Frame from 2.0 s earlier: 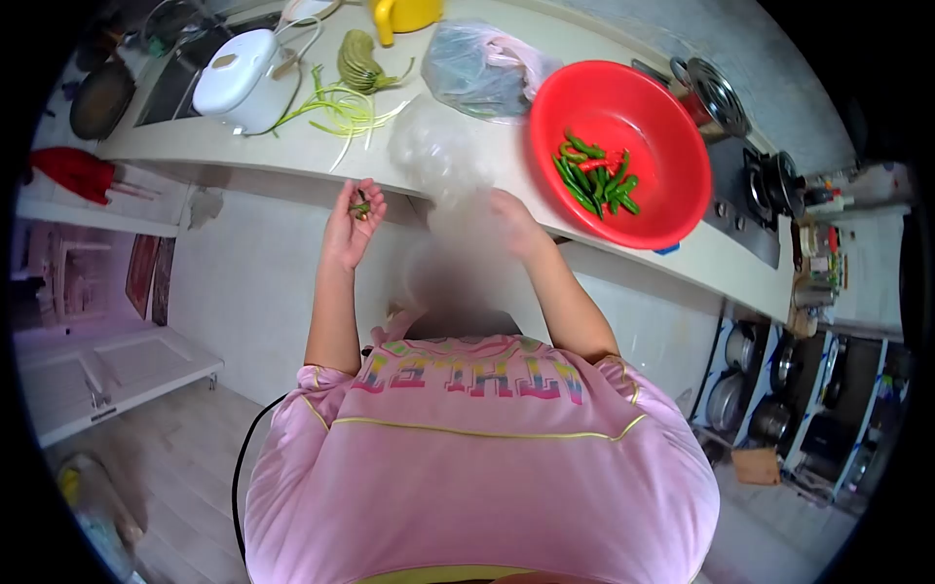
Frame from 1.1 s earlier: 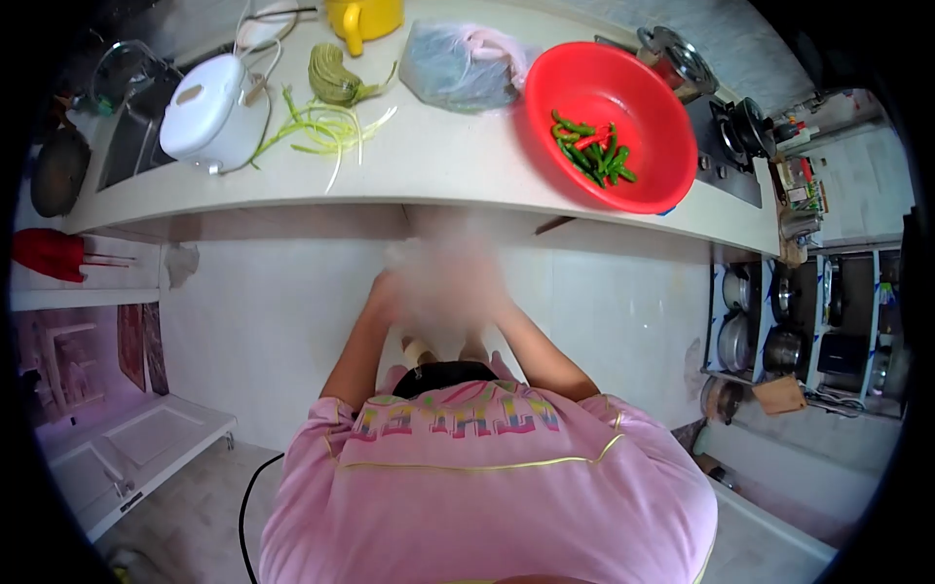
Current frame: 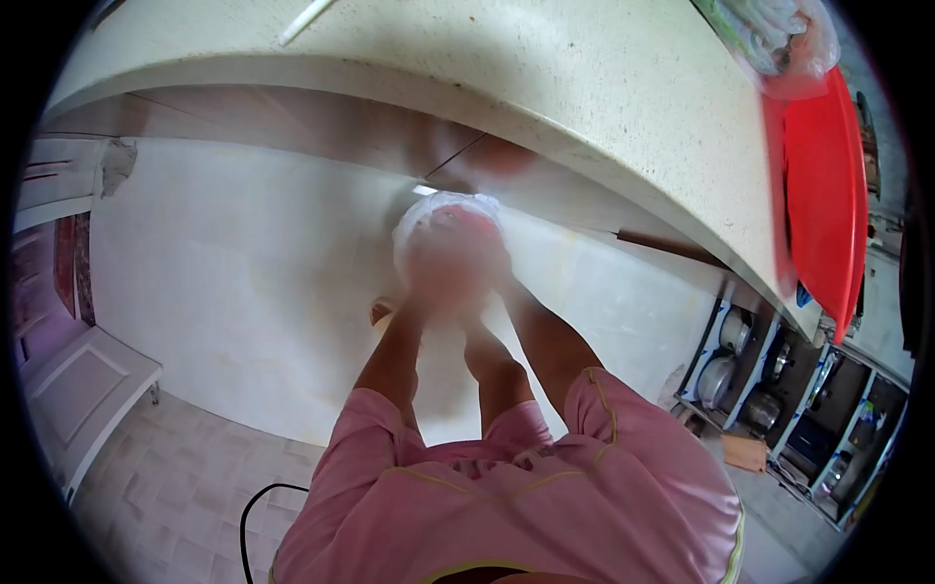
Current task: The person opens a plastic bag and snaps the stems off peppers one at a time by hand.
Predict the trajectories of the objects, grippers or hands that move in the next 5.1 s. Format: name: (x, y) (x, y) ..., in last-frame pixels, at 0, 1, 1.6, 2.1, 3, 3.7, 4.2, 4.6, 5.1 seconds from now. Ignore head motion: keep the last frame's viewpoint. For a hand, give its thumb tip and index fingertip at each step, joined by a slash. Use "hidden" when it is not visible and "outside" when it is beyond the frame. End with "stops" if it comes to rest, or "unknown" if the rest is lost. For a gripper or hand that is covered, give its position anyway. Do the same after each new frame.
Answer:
red plastic basin: (821, 197) (821, 197) (840, 190) (875, 223) hidden hidden hidden hidden hidden
pale pink plastic bag of peppers: (774, 36) (774, 36) (774, 36) outside hidden hidden hidden (845, 191) (903, 241)
left hand: (436, 259)/(440, 252) (515, 326)/(495, 256) unknown
right hand: (468, 261)/(477, 240) (555, 283)/(548, 267) (828, 284)/(818, 260) (848, 327)/(843, 304) (836, 178)/(824, 148) unknown

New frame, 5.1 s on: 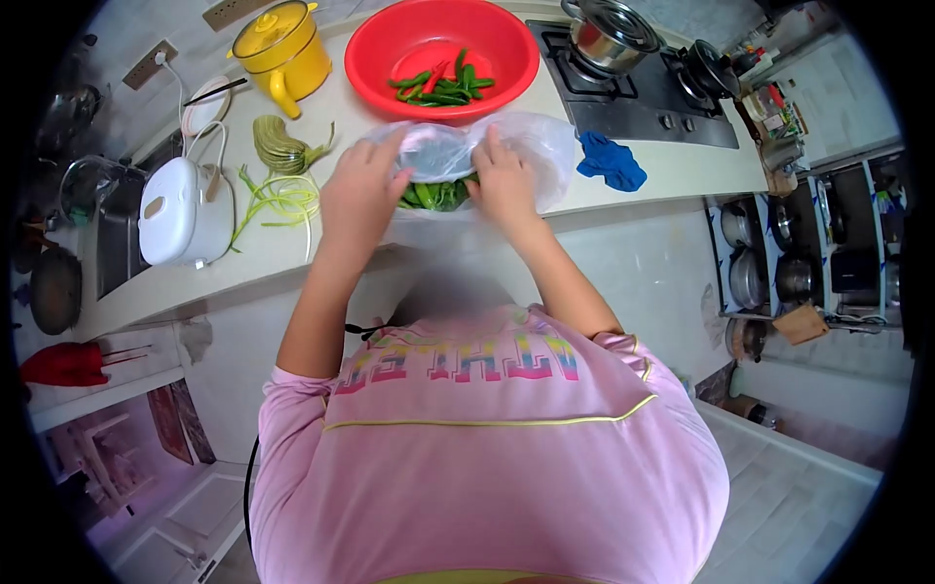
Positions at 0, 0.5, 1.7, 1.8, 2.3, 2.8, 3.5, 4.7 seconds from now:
green pepper: hidden hidden hidden hidden hidden hidden (416, 152) (431, 166)
left hand: (408, 175)/(403, 130) (399, 161)/(404, 138) (378, 156)/(381, 154) (382, 174)/(382, 156) (410, 236)/(408, 171) (374, 137)/(375, 124) (361, 172)/(368, 163) (439, 166)/(441, 166)
right hand: (476, 184)/(480, 148) (455, 174)/(467, 139) (490, 243)/(470, 224) (491, 237)/(471, 218) (500, 133)/(502, 119) (513, 140)/(512, 134) (420, 143)/(421, 141) (455, 132)/(442, 147)

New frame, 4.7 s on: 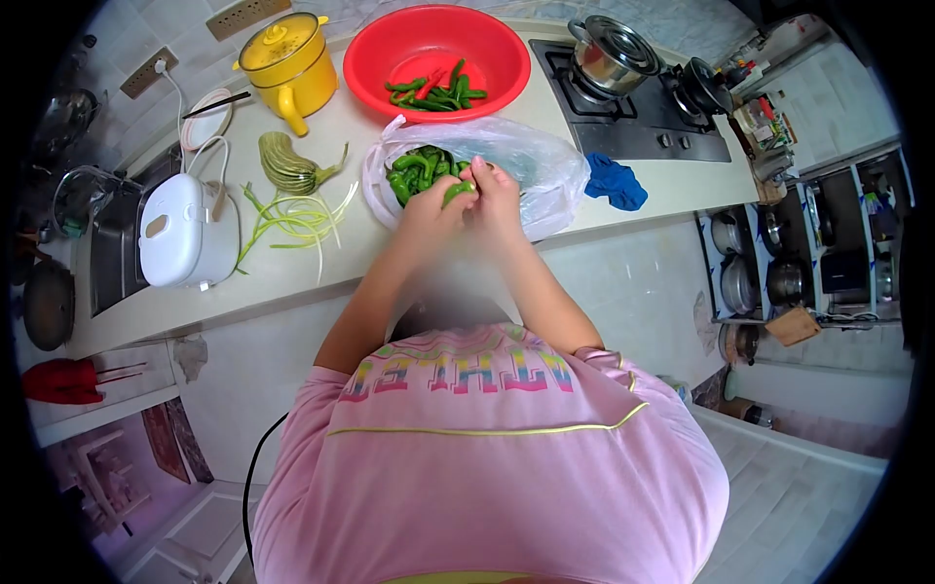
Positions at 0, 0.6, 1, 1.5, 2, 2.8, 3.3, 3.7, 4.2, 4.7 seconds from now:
green pepper: (456, 193) (376, 205) (379, 221) (424, 173) (442, 173) (436, 176) (386, 192) (382, 212) (398, 225) (443, 213)
green pepper: hidden (408, 192) (410, 190) (442, 170) (458, 172) (451, 180) (395, 184) (385, 203) (398, 214) (441, 201)
left hand: (464, 194)/(464, 192) (358, 172)/(356, 182) (365, 186)/(366, 187) (457, 188)/(429, 164) (463, 186)/(442, 164) (436, 196)/(428, 170) (387, 158)/(391, 155) (385, 177)/(389, 169) (399, 183)/(398, 173) (434, 169)/(426, 158)
right hand: (479, 159)/(466, 174) (417, 189)/(428, 186) (408, 177)/(418, 174) (456, 147)/(448, 153) (487, 139)/(465, 153) (469, 176)/(469, 181) (478, 171)/(474, 177) (447, 204)/(464, 193) (467, 180)/(488, 171) (463, 166)/(471, 173)

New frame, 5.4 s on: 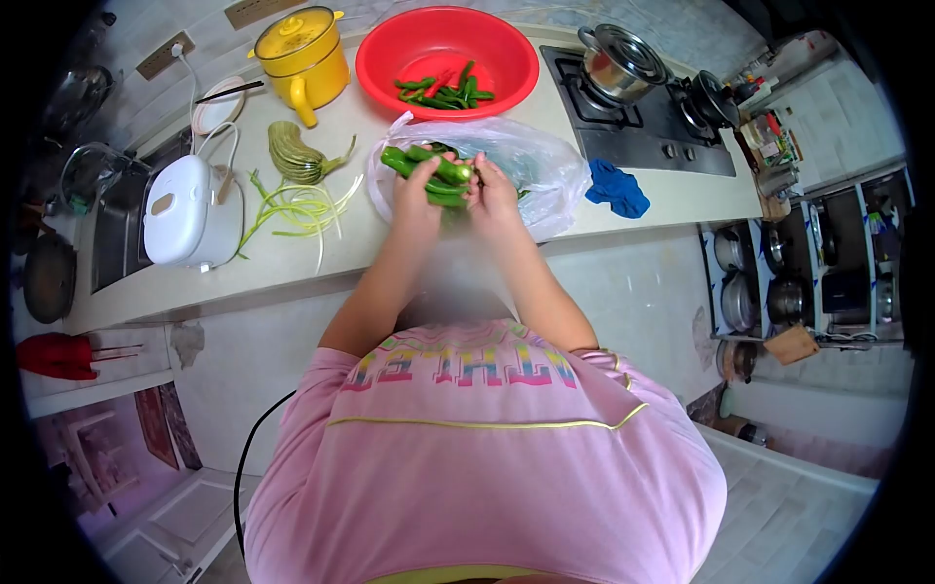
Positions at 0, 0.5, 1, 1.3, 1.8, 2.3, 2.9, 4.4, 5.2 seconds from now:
green pepper: (446, 200) (364, 211) (384, 170) (448, 75) hidden hidden hidden hidden hidden
green pepper: (444, 188) (365, 201) (389, 157) (458, 74) hidden hidden hidden hidden hidden
green pepper: (449, 171) (367, 188) (398, 144) (442, 50) hidden hidden hidden hidden hidden
green pepper: hidden (418, 215) (461, 185) (494, 185) (453, 180) (443, 187) (377, 201) (372, 263) (383, 230)
left hand: (433, 160)/(431, 150) (354, 178)/(355, 168) (365, 126)/(392, 123) (427, 47)/(430, 64) (461, 186)/(460, 190) (450, 196)/(452, 193) (386, 178)/(386, 182) (379, 241)/(381, 242) (393, 206)/(397, 208)
right hand: (482, 155)/(475, 166) (426, 192)/(431, 189) (482, 156)/(497, 159) (524, 159)/(529, 165) (475, 161)/(468, 174) (470, 159)/(461, 169) (461, 141)/(473, 157) (435, 316)/(441, 315) (447, 202)/(452, 204)

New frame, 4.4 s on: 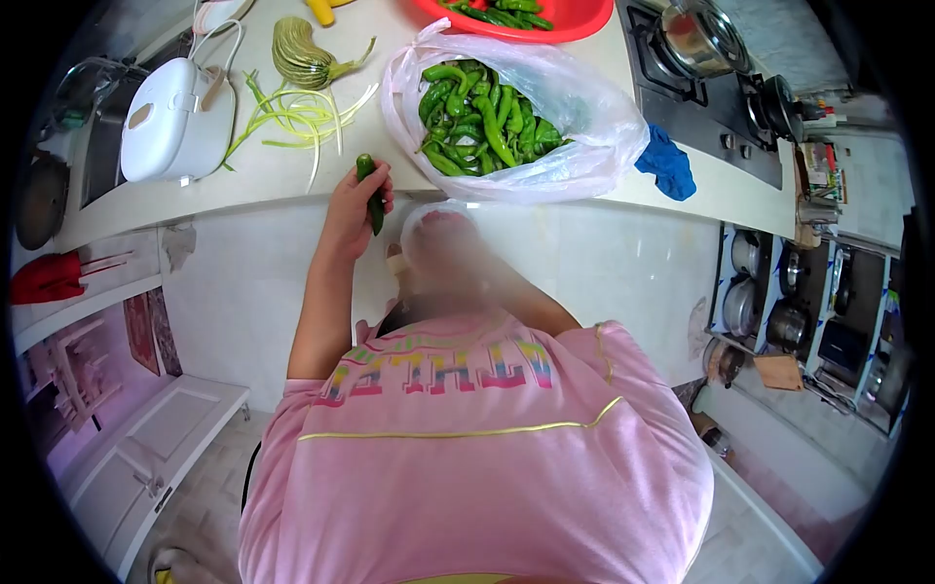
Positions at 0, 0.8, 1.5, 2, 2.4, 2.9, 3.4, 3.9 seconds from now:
green pepper: (371, 193) (390, 156) (377, 127) (381, 150) (388, 141) (418, 135) (435, 98) (441, 94)
green pepper: hidden hidden hidden hidden (435, 125) (452, 103) (487, 108) (459, 128)
left hand: (383, 168)/(386, 169) (407, 129)/(412, 131) (392, 97)/(403, 95) (402, 132)/(410, 127) (405, 142)/(413, 138) (429, 87)/(444, 92) (501, 124)/(498, 102) (471, 99)/(487, 92)
right hand: (436, 254)/(443, 253) (475, 132)/(480, 136) (484, 206)/(486, 202) (458, 210)/(456, 198) (441, 114)/(451, 115) (488, 76)/(493, 87) (524, 86)/(503, 90) (544, 96)/(527, 90)

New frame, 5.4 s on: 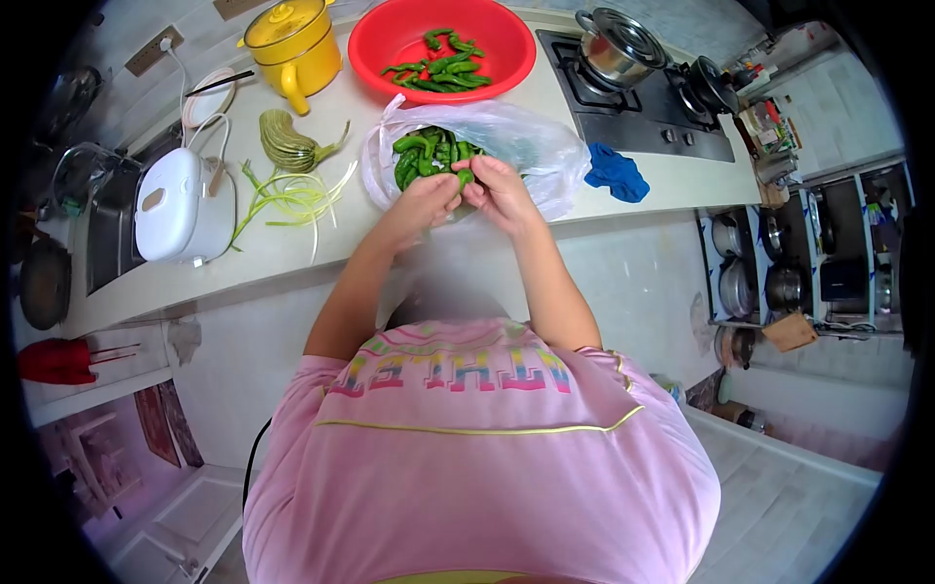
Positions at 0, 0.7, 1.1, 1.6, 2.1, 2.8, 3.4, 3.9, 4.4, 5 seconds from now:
green pepper: (462, 178) (436, 199) (420, 197) (411, 108) (445, 80) hidden hidden hidden hidden hidden
green pepper: hidden hidden hidden hidden (407, 157) (408, 196) (394, 170) (383, 151) (419, 172) (449, 177)
left hand: (460, 180)/(468, 197) (439, 212)/(431, 206) (422, 214)/(411, 221) (388, 66)/(409, 74) (408, 170)/(397, 162) (406, 194)/(412, 199) (401, 171)/(406, 155) (381, 158)/(391, 153) (410, 163)/(434, 172) (447, 157)/(442, 191)
right hand: (476, 158)/(456, 167) (443, 173)/(433, 187) (431, 170)/(423, 180) (517, 168)/(507, 179) (501, 254)/(500, 266) (437, 285)/(439, 283) (453, 267)/(448, 265) (444, 262)/(439, 258) (438, 153)/(424, 153) (473, 149)/(459, 159)

